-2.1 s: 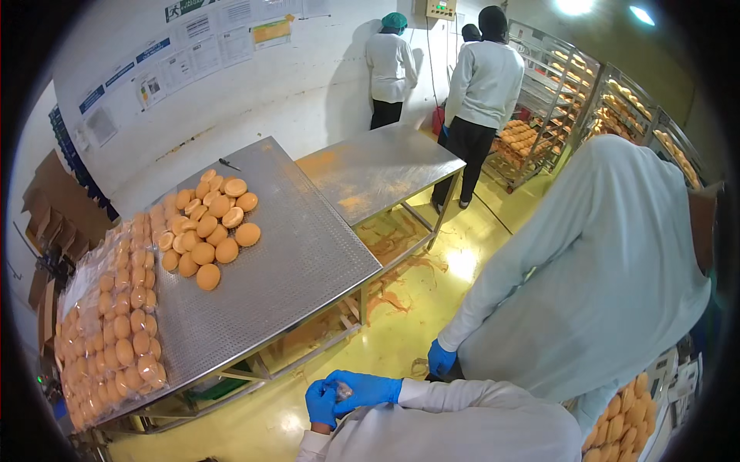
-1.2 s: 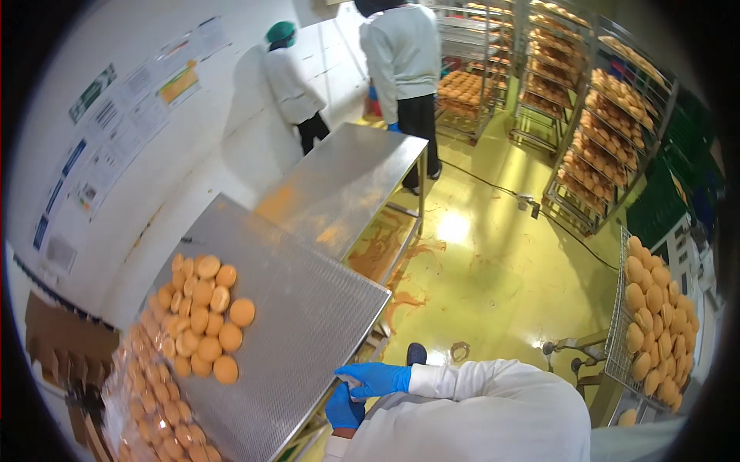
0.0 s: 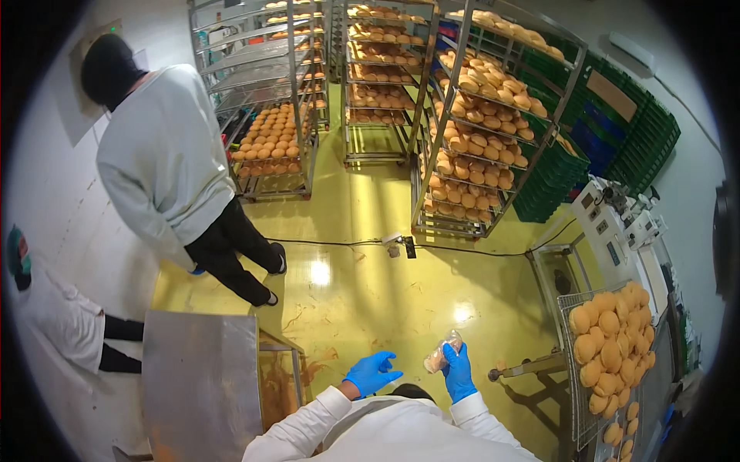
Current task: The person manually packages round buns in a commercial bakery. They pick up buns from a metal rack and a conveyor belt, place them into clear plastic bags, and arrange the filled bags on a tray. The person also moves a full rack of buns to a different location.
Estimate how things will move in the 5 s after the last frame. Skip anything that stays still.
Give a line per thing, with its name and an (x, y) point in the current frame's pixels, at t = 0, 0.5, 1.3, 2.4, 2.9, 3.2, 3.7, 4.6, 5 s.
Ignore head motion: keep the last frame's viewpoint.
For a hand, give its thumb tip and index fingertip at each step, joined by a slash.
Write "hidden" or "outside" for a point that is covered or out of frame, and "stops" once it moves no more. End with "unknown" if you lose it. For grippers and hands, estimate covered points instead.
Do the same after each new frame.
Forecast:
crumpled clear plastic wrapper: (443, 353) (415, 264) (318, 177) hidden hidden hidden hidden hidden hidden
wire tray piled with buns: (609, 352) (609, 352) (609, 352) (609, 352) (609, 352) (609, 352) (609, 352) (609, 352) (591, 347)
left hand: (401, 377)/(393, 358) (419, 269)/(417, 250) (325, 174)/(310, 169) (326, 232)/(320, 239) (373, 238)/(375, 244) (396, 243)/(398, 249) (431, 281)/(428, 282) (553, 278)/(552, 282) (555, 296)/(559, 282)
right hand: (448, 348)/(450, 339) (408, 263)/(410, 258) (318, 180)/(317, 183) (241, 162)/(239, 165) (302, 202)/(304, 206) (287, 237)/(288, 240) (339, 306)/(340, 307) (441, 426)/(440, 426) (575, 441)/(576, 448)

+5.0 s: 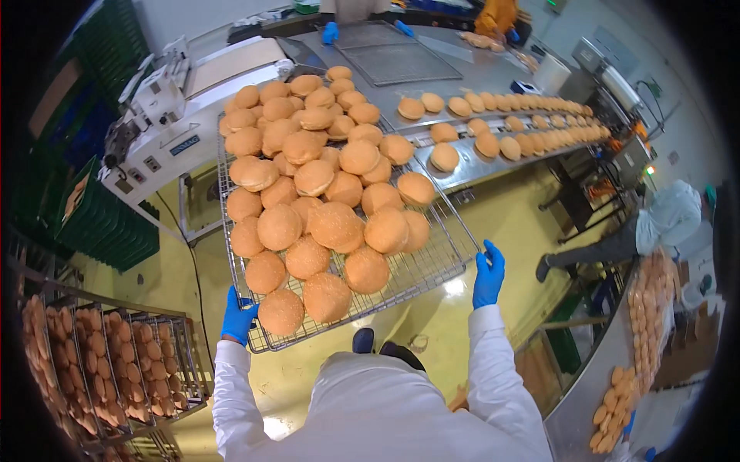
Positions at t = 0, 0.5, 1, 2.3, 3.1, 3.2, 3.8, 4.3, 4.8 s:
wire tray piled with buns: (327, 208) (319, 194) (321, 191) (317, 188) (325, 189) stops
left hand: (258, 306)/(235, 286) (261, 305)/(244, 286) (264, 303)/(256, 283) (265, 323)/(267, 316) (273, 331)/(268, 320) (272, 332)/(267, 321) (252, 317)/(255, 310) (246, 313)/(253, 309) (257, 316)/(264, 316)
right hand: (480, 254)/(487, 245) (449, 247)/(459, 239) (450, 248)/(459, 238) (445, 239)/(455, 233) (446, 240)/(455, 230) (445, 240)/(452, 230) (458, 239)/(456, 242) (460, 242)/(457, 248) (464, 242)/(459, 248)

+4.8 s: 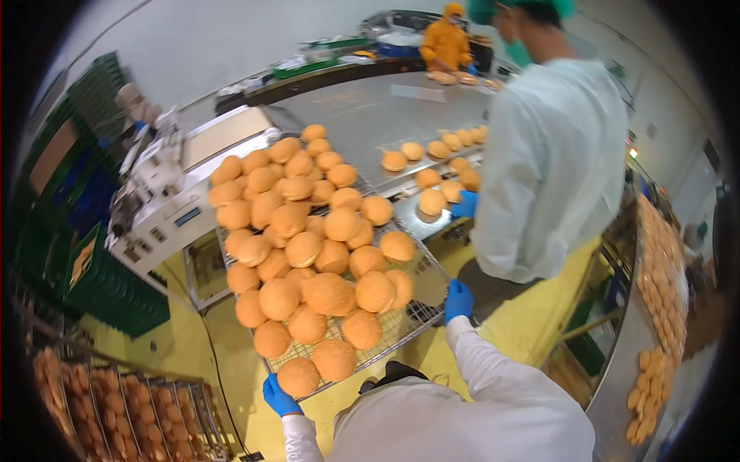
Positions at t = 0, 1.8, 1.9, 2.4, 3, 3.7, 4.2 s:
right hand: (455, 281)/(453, 287) (458, 281)/(453, 289) (458, 282)/(453, 289) (457, 283)/(452, 292) (457, 278)/(452, 287) (461, 279)/(456, 288) (476, 272)/(487, 260)

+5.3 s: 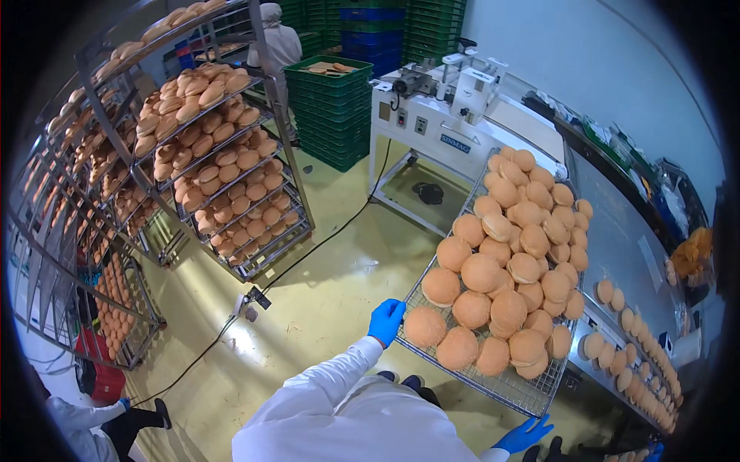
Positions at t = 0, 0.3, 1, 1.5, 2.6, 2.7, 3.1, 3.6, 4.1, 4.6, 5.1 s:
wire tray piled with buns: (506, 271) (528, 281) (592, 323) (662, 415) stops
left hand: (403, 304)/(403, 307) (386, 303)/(389, 303) (388, 288)/(396, 290) (407, 366)/(403, 366) (441, 403)/(439, 400) (456, 404)/(451, 404) (485, 404)/(482, 403) (468, 414)/(463, 414) stops
right hand: (535, 418)/(547, 416) (501, 438)/(520, 442) (448, 440)/(448, 438) (459, 461)/(459, 460) outside outside outside outside outside stops

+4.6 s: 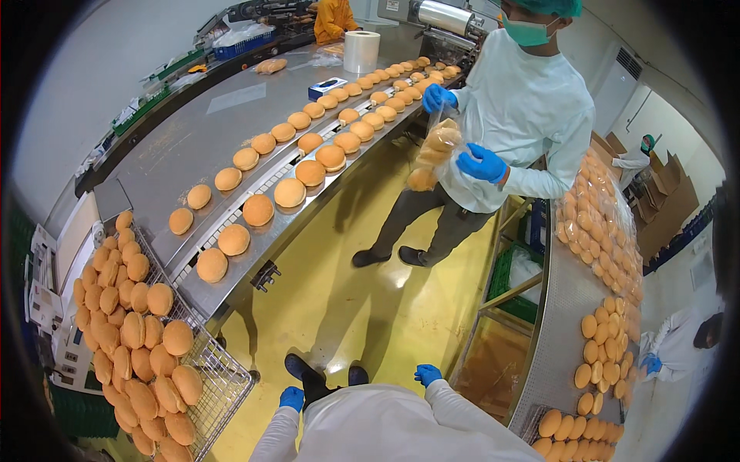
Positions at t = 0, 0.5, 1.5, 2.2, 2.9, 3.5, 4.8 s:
clear plastic bun bag: (435, 152) (435, 152) (435, 152) (372, 287) (277, 378) (180, 349) (116, 358)
round sesame bun: hidden hidden hidden (357, 350) (218, 461) (137, 420) (72, 382)
sliced round bun: hidden hidden hidden (365, 296) (232, 393) (145, 370) (109, 381)
left hand: (299, 391)/(300, 394) (300, 390)/(299, 393) (332, 364)/(312, 344) (354, 334)/(355, 315) (202, 449)/(207, 425) (118, 409)/(128, 400) (49, 357)/(46, 342)
right hand: (417, 365)/(415, 366) (415, 365)/(414, 364) (416, 371)/(415, 370) (403, 408)/(401, 408) (297, 408)/(295, 398) (205, 422)/(202, 411) (183, 389)/(180, 381)

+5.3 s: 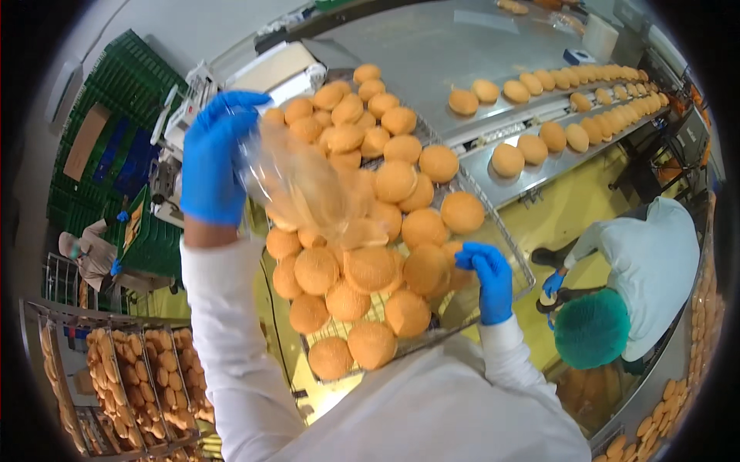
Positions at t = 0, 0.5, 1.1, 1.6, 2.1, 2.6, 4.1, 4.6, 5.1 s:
clear plastic bun bag: (306, 185) (318, 164) (365, 179) (310, 171) (308, 228) (324, 253) (280, 293) (282, 312) (276, 325)
round sesame bun: (303, 182) (324, 160) (367, 175) (318, 185) (330, 226) (323, 259) (396, 129) (376, 149) (376, 149)
sliced round bun: (358, 231) (363, 225) (373, 227) (365, 228) stops
pale bun half: hidden hidden hidden hidden hidden (392, 211) (392, 211) (390, 215) (366, 217)
left hand: (251, 107)/(260, 89) (258, 95)/(274, 74) (329, 102)/(342, 89) (263, 94)/(281, 67) (229, 202)/(244, 180) (273, 260)/(283, 247) (212, 350)/(213, 333) (223, 366)/(221, 349) (224, 376)/(221, 359)
right hand: (477, 258)/(470, 248) (474, 244)/(466, 235) (429, 185)/(412, 174) (396, 190)/(374, 188) (383, 203)/(367, 198) (351, 240)/(349, 231) (408, 117)/(415, 113) (392, 219)/(381, 198) (371, 201)/(373, 196)

